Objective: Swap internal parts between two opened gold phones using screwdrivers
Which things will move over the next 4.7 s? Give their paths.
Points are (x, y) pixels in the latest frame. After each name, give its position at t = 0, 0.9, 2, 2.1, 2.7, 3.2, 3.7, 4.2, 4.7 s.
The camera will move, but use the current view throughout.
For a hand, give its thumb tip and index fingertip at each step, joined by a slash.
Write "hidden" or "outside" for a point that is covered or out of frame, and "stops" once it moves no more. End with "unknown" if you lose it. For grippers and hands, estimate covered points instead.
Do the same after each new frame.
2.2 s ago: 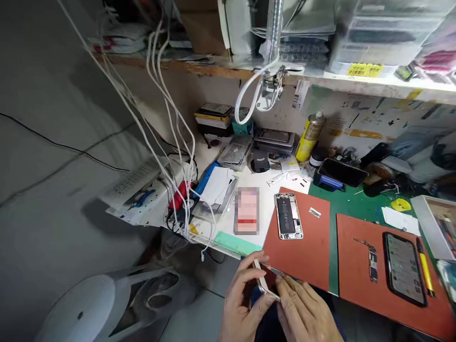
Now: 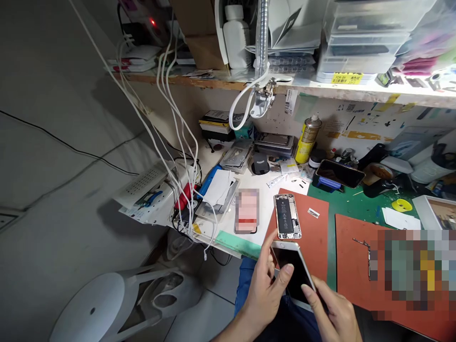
gold phone body: (294, 275) (322, 258) (276, 250) (282, 251) (313, 252) (321, 250) (325, 253) (320, 253) (319, 258)
white phone screen assembly: (294, 274) (322, 258) (272, 253) (279, 254) (312, 252) (320, 252) (324, 254) (319, 255) (317, 259)
small metal razor blade: (313, 213) (313, 213) (313, 213) (313, 213) (319, 217) (355, 262) (358, 264) (353, 269) (348, 272)
left hand: (287, 264)/(278, 235) (235, 221)/(242, 210) (289, 248)/(273, 231) (295, 249)/(278, 232) (325, 257)/(314, 233) (328, 256)/(319, 235) (331, 257)/(325, 239) (324, 258)/(333, 264) (316, 263)/(334, 270)
right hand: (303, 290)/(295, 276) (331, 264)/(327, 265) (278, 227)/(290, 221) (290, 219)/(298, 221) (322, 216)/(320, 222) (362, 274)/(356, 263) (367, 279)/(355, 268) (358, 275)/(347, 269) (354, 276)/(342, 270)

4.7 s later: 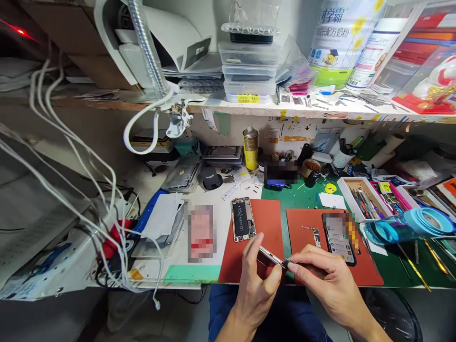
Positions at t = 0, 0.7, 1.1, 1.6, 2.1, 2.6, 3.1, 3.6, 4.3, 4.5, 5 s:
gold phone body: (269, 259) (263, 256) (265, 256) (264, 255) (265, 251) (265, 251) (264, 250) (264, 249) stops
white phone screen assembly: (267, 261) (262, 257) (264, 257) (264, 256) (264, 251) stops
small metal razor blade: (284, 264) (283, 262) (283, 261) (281, 260) (279, 258) (278, 257) (275, 257) (273, 256) stops
left hand: (269, 265)/(279, 266) (267, 257)/(271, 262) (266, 257)/(272, 260) (267, 257)/(272, 258) (262, 263)/(273, 251) (262, 263)/(273, 252) (261, 261)/(271, 251) (260, 260)/(270, 251) (262, 260)/(270, 250) (261, 259)/(270, 248) (266, 257)/(270, 246)
right hand: (290, 265)/(281, 264) (295, 275)/(286, 265) (293, 273)/(283, 265) (289, 264)/(281, 266) (288, 271)/(280, 267) (287, 265)/(280, 265) (286, 269)/(278, 264) (282, 261)/(276, 263) (284, 265)/(276, 264) (285, 268)/(275, 264) (281, 267)/(273, 264)

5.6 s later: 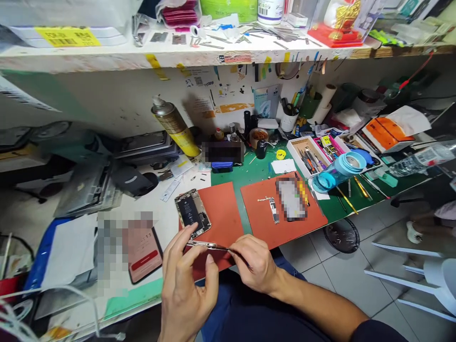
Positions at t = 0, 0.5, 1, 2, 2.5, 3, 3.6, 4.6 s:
gold phone body: (207, 246) (202, 248) (210, 281) (212, 263) (213, 262) (215, 261) (215, 258) (215, 257)
white phone screen assembly: (207, 247) (202, 249) (205, 255) (210, 266) (212, 264) stops
small metal razor blade: (222, 248) (225, 250) (223, 257) (216, 284) (213, 283) (210, 283) (230, 270) (235, 264)
left hand: (209, 255)/(208, 247) (216, 249)/(206, 248) (181, 256)/(193, 240) (225, 264)/(212, 268) (226, 264)/(216, 268) (224, 264)/(221, 264) (218, 268)/(219, 263) (216, 269)/(218, 264)
right hand: (234, 252)/(226, 254) (235, 248)/(229, 253) (221, 271)/(228, 273) (243, 273)/(229, 277) (241, 276)/(224, 277) (243, 282)/(222, 274) (245, 269)/(232, 272) (244, 267)/(234, 270)

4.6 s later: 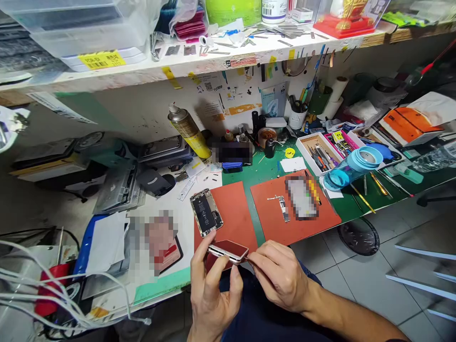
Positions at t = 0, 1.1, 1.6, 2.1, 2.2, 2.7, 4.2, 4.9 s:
gold phone body: (228, 252) (228, 254) (227, 265) (252, 268) (252, 268) (259, 262) (246, 228) (248, 233)
white phone screen assembly: (226, 256) (226, 262) (225, 271) (248, 274) (248, 272) (255, 267) (245, 225) (249, 216)
small metal razor blade: (246, 258) (249, 254) (264, 201) (264, 190) stops
left hand: (229, 263)/(231, 258) (238, 256)/(230, 257) (241, 259)/(219, 265) (261, 281)/(250, 267) (268, 291)/(269, 279) (287, 309)/(292, 305) (235, 235)/(239, 214) (229, 225)/(238, 209)
right hand: (255, 262)/(246, 265) (257, 260)/(248, 258) (268, 199)/(264, 201) (245, 235)/(261, 247) (244, 249)/(263, 259) (245, 274)/(268, 261) (239, 236)/(244, 223) (263, 215)/(267, 219)

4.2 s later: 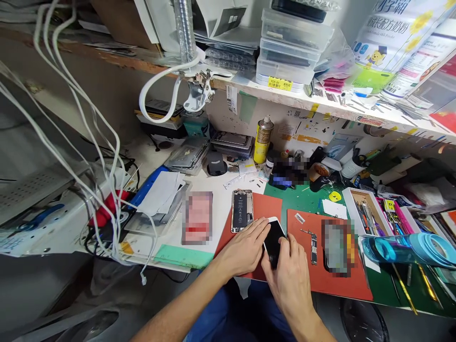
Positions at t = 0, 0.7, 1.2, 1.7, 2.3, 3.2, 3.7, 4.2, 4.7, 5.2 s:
white phone screen assembly: (275, 242) (281, 235) (279, 228) (281, 223) (284, 223) (284, 223) (281, 223) (280, 223) (276, 223) (269, 221)
left hand: (259, 246)/(271, 227) (259, 233)/(272, 223) (257, 228)/(274, 220) (257, 228)/(272, 219) (259, 230)/(273, 220) (263, 230)/(273, 222) (260, 229)/(273, 221) (257, 228)/(273, 220) (257, 228)/(271, 219) (258, 225)/(268, 218)
right hand: (269, 250)/(277, 240) (305, 243)/(304, 249) (288, 233)/(286, 240) (283, 228)/(280, 230) (284, 230)/(278, 230) (285, 227)/(279, 227) (284, 228)/(281, 231) (282, 227)/(280, 230) (279, 228)/(276, 227) (276, 225)/(276, 227)

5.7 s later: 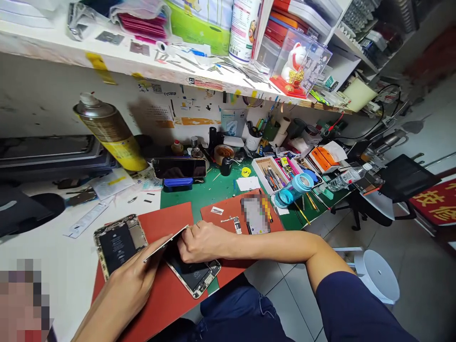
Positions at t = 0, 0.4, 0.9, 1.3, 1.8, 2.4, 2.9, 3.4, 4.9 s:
white phone screen assembly: (166, 243) (166, 244) (165, 244) (174, 241) (156, 231) (177, 270) (228, 233) (265, 162) (248, 168)
left hand: (154, 259)/(173, 236) (153, 259)/(173, 234) (152, 260)/(172, 235) (161, 256)/(176, 239) (157, 247)/(162, 258) (176, 276)/(191, 279) (175, 235)/(187, 253) (167, 282)/(157, 304) (122, 261)/(89, 266)
right hand: (186, 240)/(191, 243) (188, 240)/(192, 242) (185, 240)/(189, 243) (191, 240)/(194, 242) (213, 241)/(208, 238) (208, 250)/(205, 239) (243, 227)/(236, 219) (260, 162)/(265, 162) (196, 281)/(199, 255)

